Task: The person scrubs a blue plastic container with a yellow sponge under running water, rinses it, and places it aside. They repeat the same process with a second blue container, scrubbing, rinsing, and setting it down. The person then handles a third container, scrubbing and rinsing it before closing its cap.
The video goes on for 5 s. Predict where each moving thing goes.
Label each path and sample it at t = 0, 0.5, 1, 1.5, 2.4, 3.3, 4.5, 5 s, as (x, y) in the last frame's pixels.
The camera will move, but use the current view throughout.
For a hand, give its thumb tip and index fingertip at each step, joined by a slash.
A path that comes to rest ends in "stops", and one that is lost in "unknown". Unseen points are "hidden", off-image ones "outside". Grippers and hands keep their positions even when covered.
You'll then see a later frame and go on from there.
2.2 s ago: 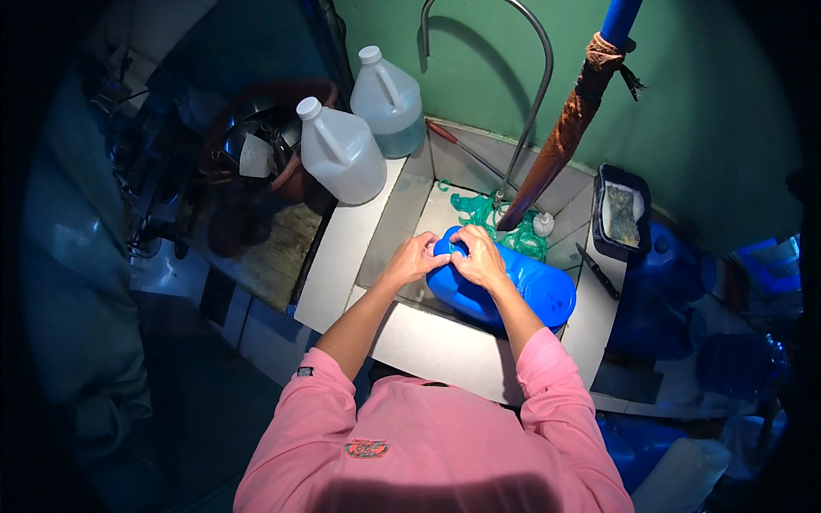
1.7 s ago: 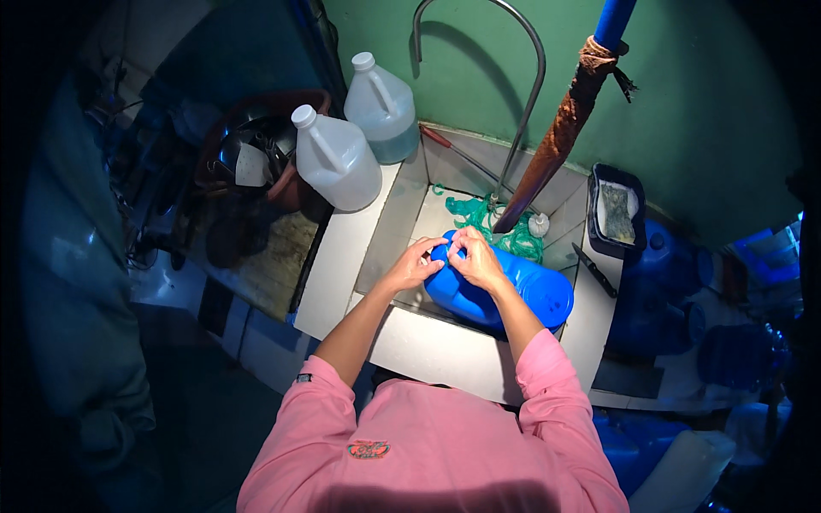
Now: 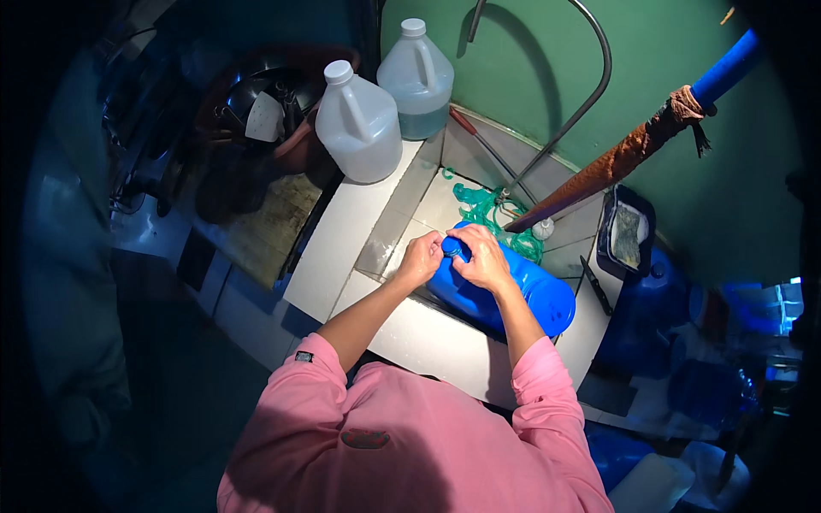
green plastic seal strip: hidden hidden (449, 254) (447, 230) (433, 232) (448, 248) hidden hidden
left hand: (439, 247)/(440, 248) (442, 242)/(442, 254) (442, 248)/(440, 254) (441, 244)/(433, 250) (437, 241)/(433, 250) (444, 256)/(444, 254) (439, 259)/(452, 221) (454, 238)/(438, 243)
right hand: (456, 258)/(453, 235) (454, 257)/(455, 232) (458, 258)/(453, 231) (456, 255)/(454, 231) (451, 253)/(455, 237) (452, 256)/(449, 230) (462, 247)/(460, 210) (446, 254)/(452, 225)

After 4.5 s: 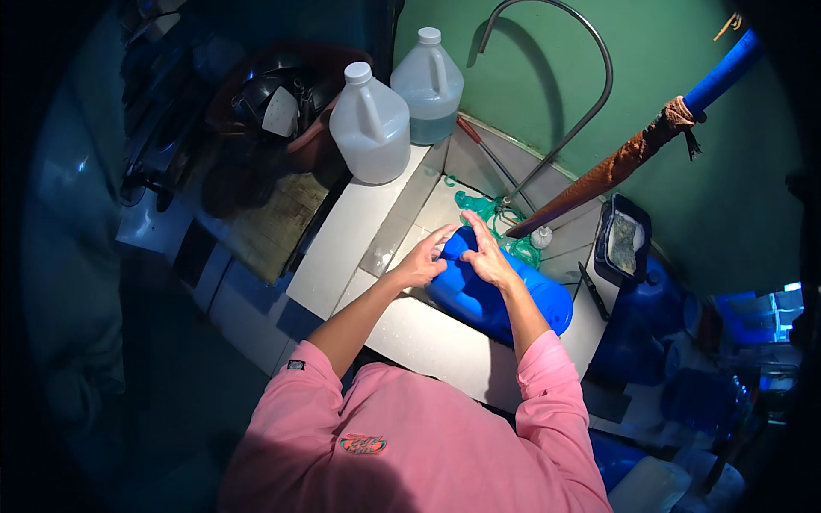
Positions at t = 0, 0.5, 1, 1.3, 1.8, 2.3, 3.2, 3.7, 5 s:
small blue cap: (453, 249) (452, 242) (488, 225) (491, 228) (492, 227) (493, 230) (497, 228) (489, 228) hidden
left hand: (442, 261)/(456, 225) (457, 242)/(441, 246) (458, 258)/(461, 242) (458, 238)/(450, 234) (459, 238)/(447, 234) (458, 260)/(460, 246) (469, 243)/(461, 231) (459, 241)/(448, 233) (428, 196)/(416, 206)
right hand: (464, 250)/(464, 214) (449, 256)/(456, 228) (476, 227)/(491, 212) (481, 230)/(498, 216) (480, 229)/(497, 216) (481, 230)/(498, 218) (485, 228)/(507, 216) (478, 228)/(500, 219) (440, 253)/(444, 234)

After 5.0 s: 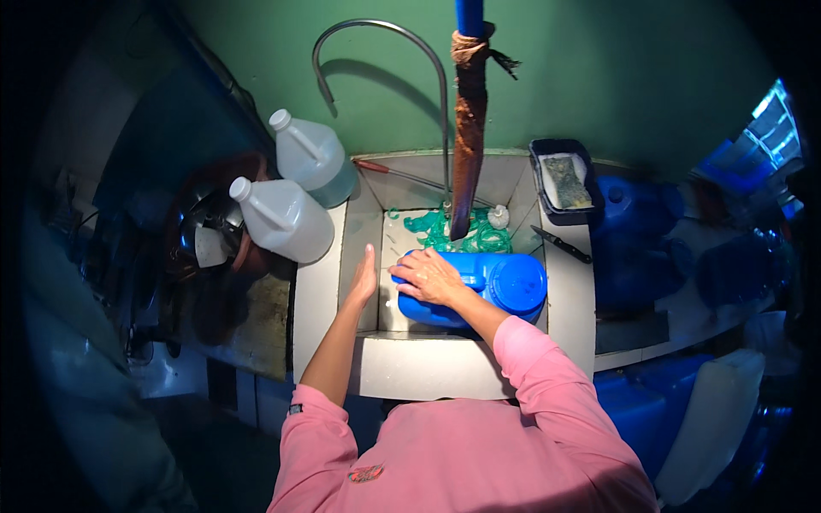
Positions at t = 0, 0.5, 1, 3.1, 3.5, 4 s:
blue plastic water container: (470, 287) (471, 290) (465, 287) (446, 271) stops
yellow scrub sponge: (566, 182) (566, 182) (566, 182) (560, 177) (558, 179) (545, 178)
left hand: (367, 244)/(368, 255) (410, 279)/(405, 262) (416, 284)/(413, 269) (448, 280)/(427, 268) stops
right hand: (398, 289)/(393, 271) (433, 285)/(427, 256) (483, 300)/(493, 251) (553, 195)/(557, 174) (559, 194)/(557, 174) (545, 194)/(543, 178)

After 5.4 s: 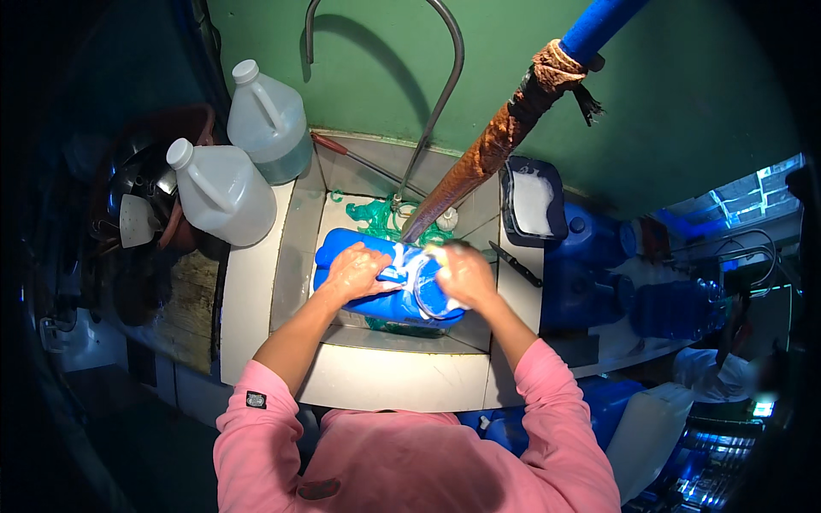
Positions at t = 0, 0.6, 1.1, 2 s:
blue plastic water container: (390, 280) (392, 280) (390, 278) (411, 293)
yellow scrub sponge: (448, 269) (421, 262) (373, 301) (351, 261)
left hand: (397, 288)/(381, 268) (387, 262)/(375, 241) (393, 323)/(382, 290) (386, 266)/(366, 247)
right hand: (437, 269)/(434, 252) (410, 266)/(409, 247) (390, 267)/(393, 263) (403, 289)/(403, 267)

